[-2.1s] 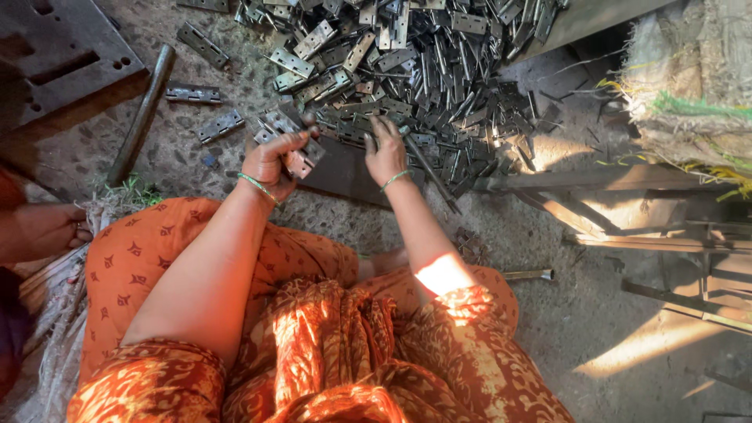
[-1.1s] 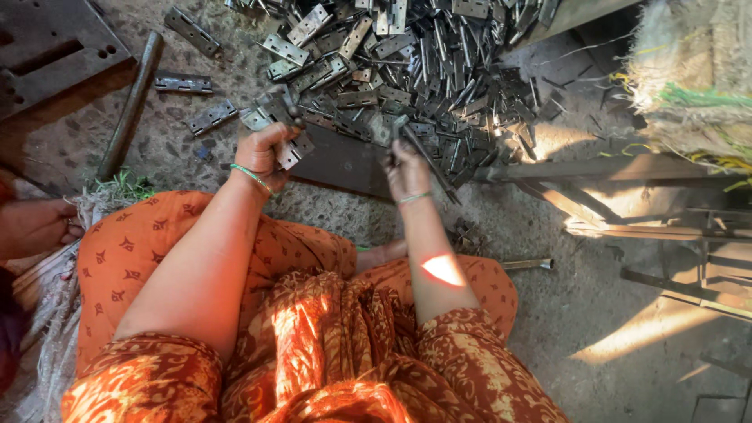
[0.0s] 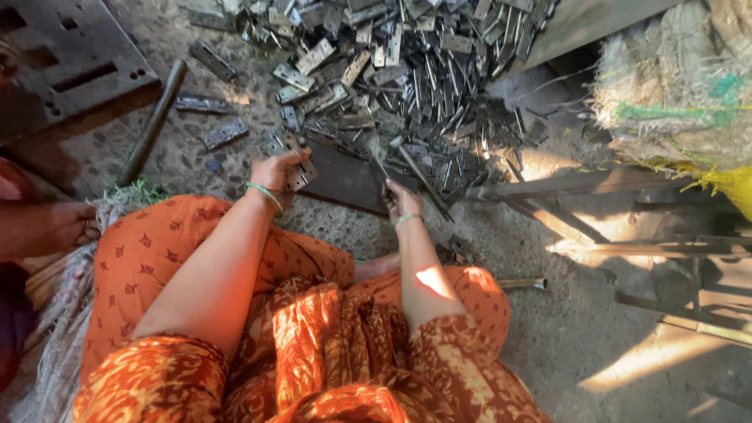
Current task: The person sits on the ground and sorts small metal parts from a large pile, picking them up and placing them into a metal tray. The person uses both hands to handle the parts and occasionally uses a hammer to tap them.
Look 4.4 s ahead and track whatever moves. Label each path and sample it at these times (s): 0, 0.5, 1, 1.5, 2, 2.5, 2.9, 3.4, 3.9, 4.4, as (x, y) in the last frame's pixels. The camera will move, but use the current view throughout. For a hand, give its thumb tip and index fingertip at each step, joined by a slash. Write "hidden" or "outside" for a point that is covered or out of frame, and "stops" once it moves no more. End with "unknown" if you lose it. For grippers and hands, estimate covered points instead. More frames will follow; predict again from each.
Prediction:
stack of metal hinges: (289, 156) (298, 166) (288, 167) (292, 159) (296, 155) (297, 156) (294, 159) (288, 142) (290, 142) (282, 136)
metal hinge: (381, 168) (351, 156) (331, 172) (327, 173) (328, 168) (334, 164) (331, 159) hidden hidden hidden
left hand: (303, 152)/(301, 150) (321, 157)/(300, 148) (316, 157)/(296, 140) (320, 157)/(296, 136) (320, 158)/(298, 132) (321, 160)/(302, 131) (316, 156)/(303, 129) (293, 142)/(302, 137) (296, 143)/(306, 114) (285, 139)/(289, 102)
right hand: (388, 177)/(390, 174) (365, 176)/(367, 167) (336, 175)/(334, 170) (334, 172)/(333, 172) (339, 168)/(339, 168) (354, 162)/(347, 166) (354, 163)/(347, 164) (300, 189)/(300, 166) (356, 155)/(353, 134) (356, 163)/(355, 144)

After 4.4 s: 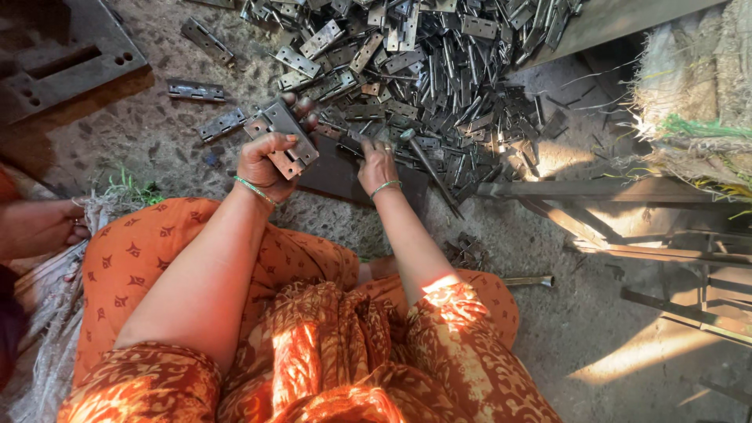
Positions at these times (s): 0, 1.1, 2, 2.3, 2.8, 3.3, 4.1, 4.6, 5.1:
stack of metal hinges: (283, 139) (294, 144) (285, 133) (287, 138) (290, 148) (288, 155) (276, 156) (265, 126) (275, 134)
metal hinge: hidden (387, 129) (380, 135) (385, 155) (369, 164) (388, 155) hidden hidden hidden
left hand: (286, 143)/(292, 99) (301, 148)/(308, 122) (291, 127)/(299, 117) (290, 133)/(299, 128) (293, 135)/(302, 134) (295, 147)/(301, 138) (280, 148)/(285, 148) (260, 123)/(269, 120) (264, 131)/(274, 129)
right hand: (363, 159)/(363, 139) (378, 130)/(381, 118) (388, 140)/(391, 129) (388, 169)/(394, 138) (376, 179)/(379, 163) (383, 174)/(399, 156) (355, 135)/(359, 122) (324, 135)/(320, 110) (380, 122)/(379, 113)

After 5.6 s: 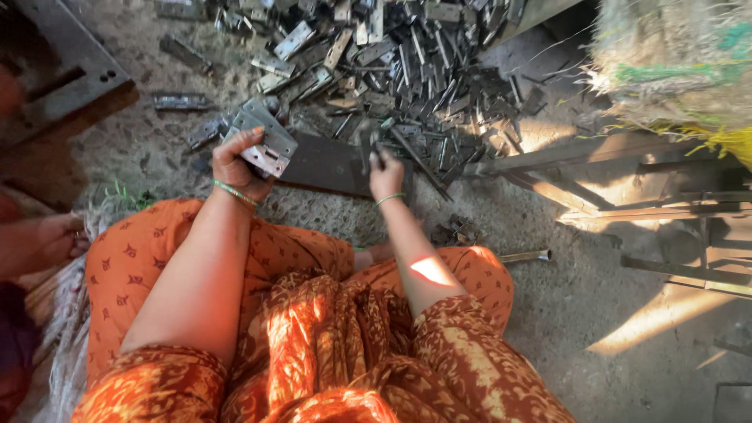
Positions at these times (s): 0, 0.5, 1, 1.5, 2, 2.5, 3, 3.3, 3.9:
stack of metal hinges: (260, 139) (263, 149) (267, 147) (267, 151) (273, 157) (284, 160) (276, 180) (280, 177) (283, 177)
metal hinge: (369, 147) (377, 146) (393, 151) (389, 135) (385, 167) (344, 139) (312, 182) (310, 178) (317, 161)
left hand: (254, 134)/(267, 123) (255, 140)/(259, 139) (262, 136)/(266, 136) (259, 141)/(265, 138) (273, 145)/(279, 143) (291, 159)/(293, 144) (291, 175)/(273, 144) (293, 180)/(269, 143) (298, 189)/(277, 149)
right hand: (367, 152)/(371, 142) (379, 144)/(379, 148) (392, 151)/(396, 146) (389, 145)/(381, 155) (388, 151)/(384, 166) (356, 162)/(355, 156) (314, 196)/(315, 176) (320, 197)/(319, 185) (342, 175)/(332, 176)

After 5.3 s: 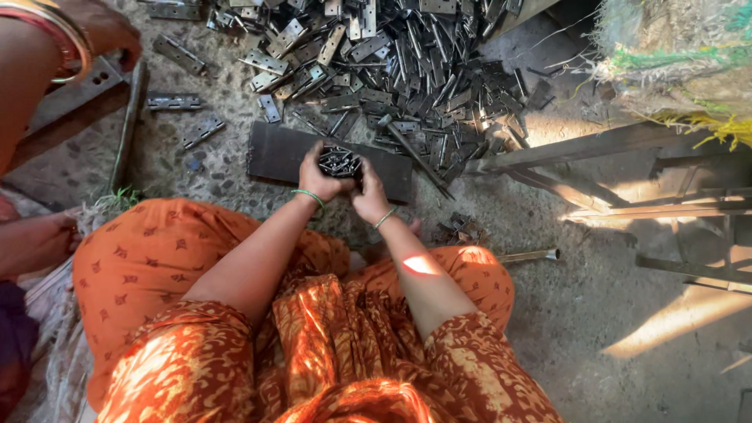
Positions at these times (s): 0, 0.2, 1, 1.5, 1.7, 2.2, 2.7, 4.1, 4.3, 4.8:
small metal hammer: (417, 157) (417, 157) (406, 147) (354, 158) (363, 156) (370, 161) (339, 167) (338, 159) (352, 152) (367, 131)
right hand: (344, 184)/(350, 152) (345, 171)/(347, 137) (413, 167)/(425, 153) (364, 179)/(369, 186) (362, 183)/(366, 189) (360, 186)/(364, 193) (345, 190)/(353, 194) (349, 182)/(354, 188) (354, 182)/(355, 191) (380, 156)/(386, 158)

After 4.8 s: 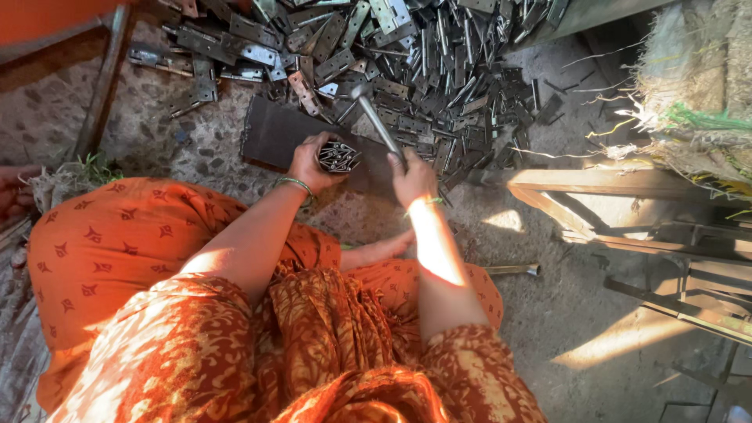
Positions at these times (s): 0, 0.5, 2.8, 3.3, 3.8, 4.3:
small metal hammer: (381, 128) (399, 143) hidden hidden (405, 147) (405, 147)
right hand: (392, 159)/(397, 161) (409, 166)/(418, 153) (387, 219)/(389, 205) (396, 220)/(403, 202) (421, 207)/(431, 190) (424, 158)/(431, 149)

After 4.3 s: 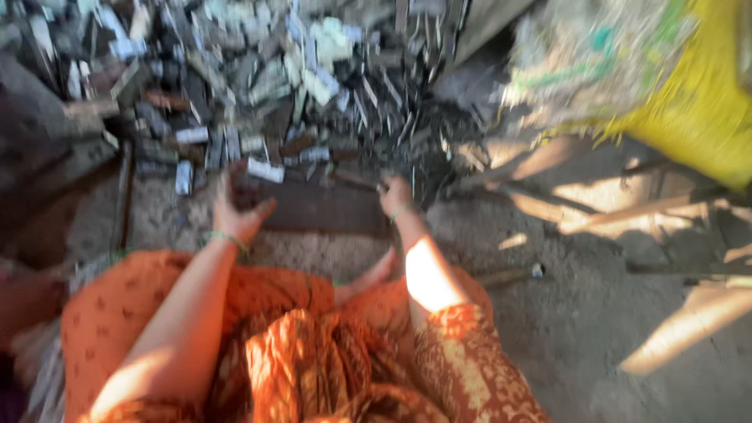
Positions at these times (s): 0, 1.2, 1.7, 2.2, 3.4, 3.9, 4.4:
metal hinge: hidden hidden (323, 182) (328, 229) (296, 227) (279, 215) (189, 164)
left hand: (271, 202)/(245, 168) (269, 196)/(258, 170) (267, 198)/(253, 172) (265, 209)/(252, 182) (285, 215)/(273, 200) (271, 210)/(267, 196) (175, 151)/(179, 145)
right hand: (376, 184)/(381, 176) (380, 166)/(376, 155) (319, 196)/(324, 180) (321, 216)/(320, 218) (292, 229)/(295, 214) (295, 211)/(287, 215) (262, 169)/(263, 153)

